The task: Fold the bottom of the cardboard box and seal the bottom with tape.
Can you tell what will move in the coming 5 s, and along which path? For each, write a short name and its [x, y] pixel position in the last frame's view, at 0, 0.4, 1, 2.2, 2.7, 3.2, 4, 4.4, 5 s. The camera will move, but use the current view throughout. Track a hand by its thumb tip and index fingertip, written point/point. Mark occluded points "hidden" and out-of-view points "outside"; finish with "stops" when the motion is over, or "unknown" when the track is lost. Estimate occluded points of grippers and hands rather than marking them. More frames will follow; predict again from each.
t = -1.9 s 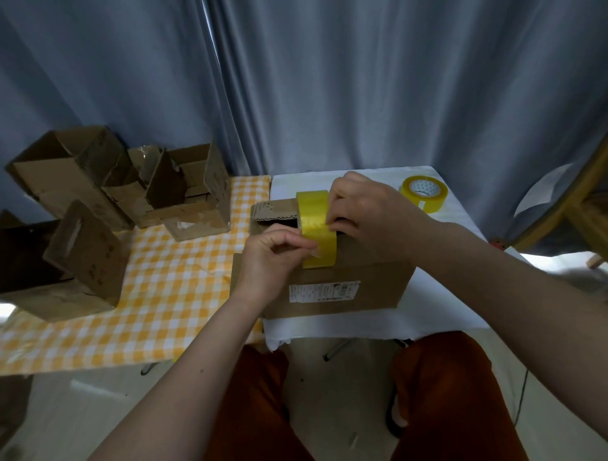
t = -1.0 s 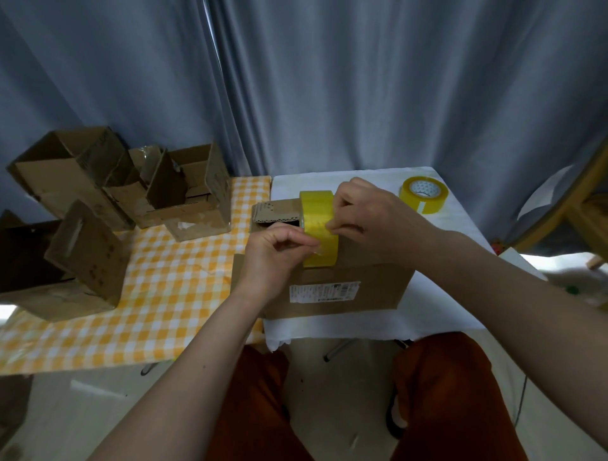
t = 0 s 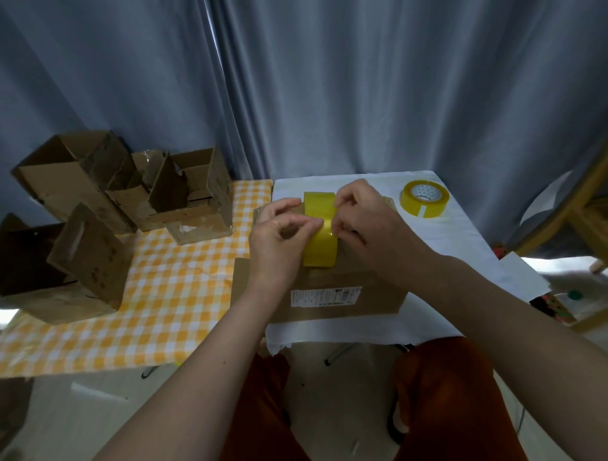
cardboard box with white label: [330, 274] [330, 274] [330, 274] [330, 274] [330, 274] [330, 274] [330, 274] [330, 274] [334, 258]
yellow tape roll: [320, 230] [323, 233] [322, 233] [309, 204] [309, 210] [310, 210] [301, 212] [307, 212] [308, 210]
left hand: [320, 221]/[318, 218] [323, 224]/[323, 214] [332, 222]/[328, 213] [268, 206]/[265, 206] [242, 217]/[245, 217] [236, 230]/[231, 234] [254, 249]/[255, 254] [241, 240]/[239, 228] [306, 272]/[268, 213]
right hand: [341, 221]/[340, 231] [338, 210]/[334, 218] [329, 212]/[335, 210] [323, 211]/[328, 196] [326, 216]/[333, 190] [335, 213]/[330, 176] [323, 201]/[315, 167] [329, 208]/[330, 171] [326, 202]/[328, 186]

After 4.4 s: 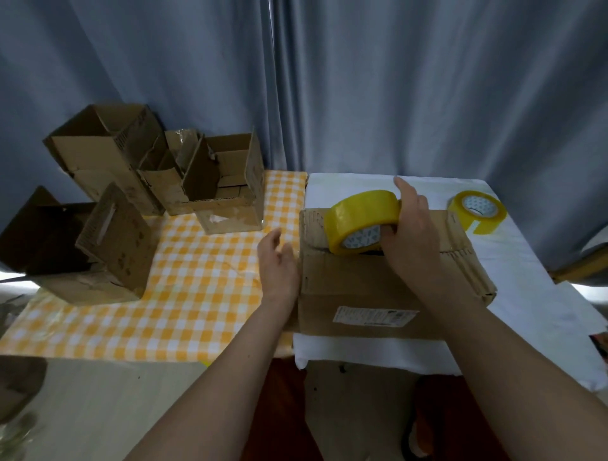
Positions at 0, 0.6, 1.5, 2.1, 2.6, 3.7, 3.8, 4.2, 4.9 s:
cardboard box with white label: [378, 276] [382, 274] [384, 274] [387, 275] [390, 273] stops
yellow tape roll: [362, 221] [363, 219] [423, 224] [423, 222] [450, 213] [466, 209] [487, 205] [489, 207] [511, 224]
left hand: [282, 243]/[280, 229] [358, 292]/[315, 216] [360, 296]/[320, 218] [371, 296]/[323, 217] stops
right hand: [389, 220]/[397, 177] [388, 213]/[390, 194] [444, 222]/[456, 201] [444, 215]/[450, 190] [482, 213]/[477, 170] [501, 211]/[497, 182] [521, 209]/[523, 175] [508, 210]/[515, 190] [524, 229]/[525, 230]

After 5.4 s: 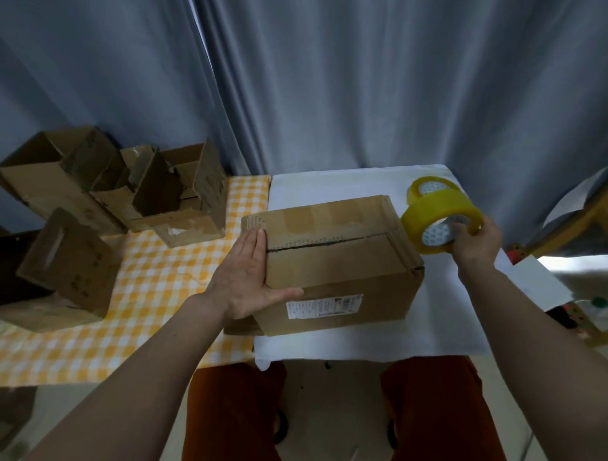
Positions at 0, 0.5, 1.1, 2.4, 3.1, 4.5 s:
cardboard box with white label: [331, 263] [333, 239] [338, 221] stops
yellow tape roll: [442, 221] [445, 248] [365, 286] [356, 307] [354, 307] [341, 311]
small white box cutter: hidden [407, 293] hidden [405, 297] [403, 269] [402, 298]
left hand: [301, 291]/[260, 225] [279, 239]/[306, 205] [308, 249]/[320, 217] [350, 281]/[340, 267] [348, 272]/[347, 270] [343, 270]/[342, 271]
right hand: [452, 223]/[458, 213] [458, 262]/[468, 243] [361, 311]/[361, 286] [413, 287]/[401, 284] [398, 270]/[398, 263] [343, 251]/[344, 228]

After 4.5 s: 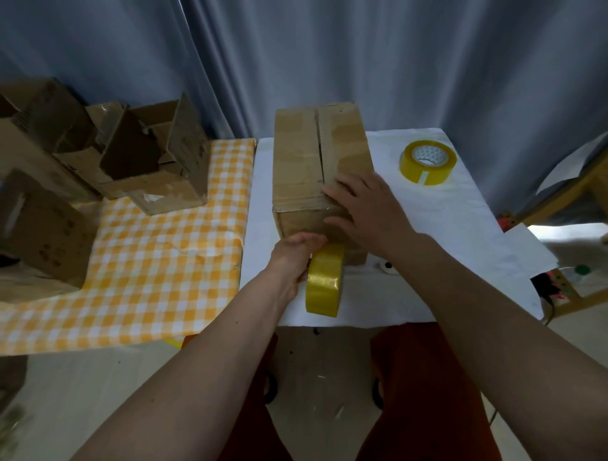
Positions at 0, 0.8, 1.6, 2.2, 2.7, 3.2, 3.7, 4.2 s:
yellow tape roll: [325, 278] [299, 284] [311, 297] [349, 299] [391, 293] [434, 265] [454, 244] [468, 258]
left hand: [327, 236]/[327, 237] [293, 244]/[295, 248] [303, 263]/[274, 212] [341, 258]/[349, 268] [384, 255]/[391, 263] [426, 241]/[431, 243] [393, 253]/[426, 229] [287, 211]/[285, 179]
right hand: [328, 215]/[330, 192] [302, 238]/[301, 227] [315, 254]/[316, 246] [362, 260]/[361, 242] [399, 258]/[397, 258] [441, 256]/[450, 245] [452, 246]/[454, 246] [429, 250]/[422, 235]

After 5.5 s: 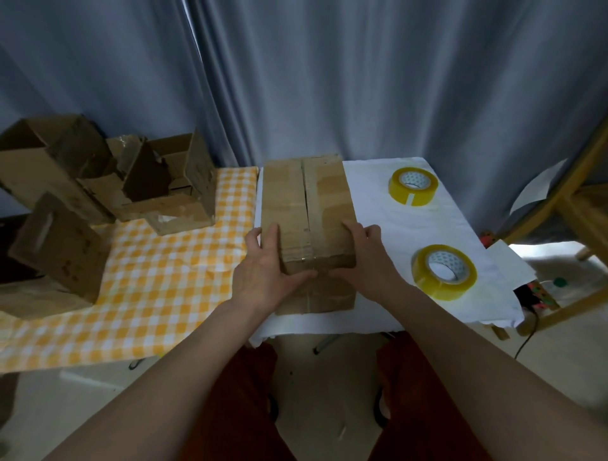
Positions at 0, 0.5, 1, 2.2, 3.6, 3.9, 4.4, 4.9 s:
left hand: [316, 271]/[276, 221] [299, 247]/[272, 209] [302, 247]/[276, 209] [318, 263]/[312, 233] [317, 266]/[307, 235] [320, 258]/[281, 216] [316, 260]/[285, 218] [294, 302]/[301, 261]
right hand: [327, 271]/[346, 219] [304, 258]/[301, 237] [300, 249]/[300, 232] [309, 198]/[299, 177] [293, 176]/[303, 157] [300, 216]/[307, 191] [336, 266]/[312, 250] [332, 261]/[327, 242]

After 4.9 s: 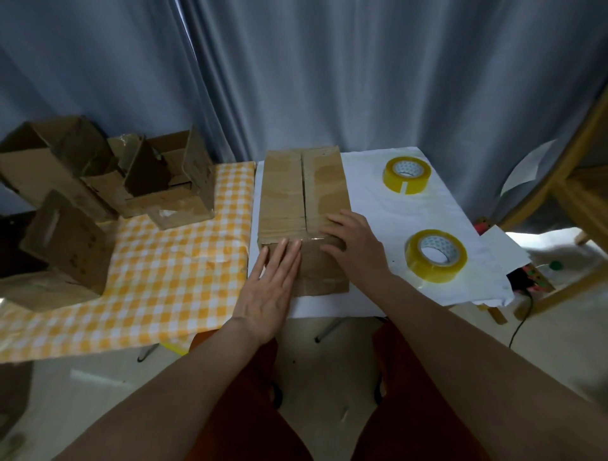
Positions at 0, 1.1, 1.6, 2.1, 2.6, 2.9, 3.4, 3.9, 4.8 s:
yellow tape roll: [436, 255] [416, 242] [385, 205] [339, 208] [363, 200] [371, 207] [392, 229] [396, 226] [387, 233]
left hand: [290, 285]/[295, 245] [365, 281]/[351, 221] [365, 203]/[365, 199] [284, 194]/[288, 198] [264, 214]/[272, 217] [258, 225]/[263, 228] [252, 243]/[253, 247] [247, 237]/[251, 242] [258, 251]/[258, 254]
right hand: [325, 246]/[320, 228] [419, 251]/[418, 245] [388, 220]/[392, 216] [331, 240]/[352, 178] [386, 204]/[391, 166] [390, 210]/[392, 177] [420, 222]/[413, 193] [412, 230]/[409, 196] [398, 239]/[396, 204]

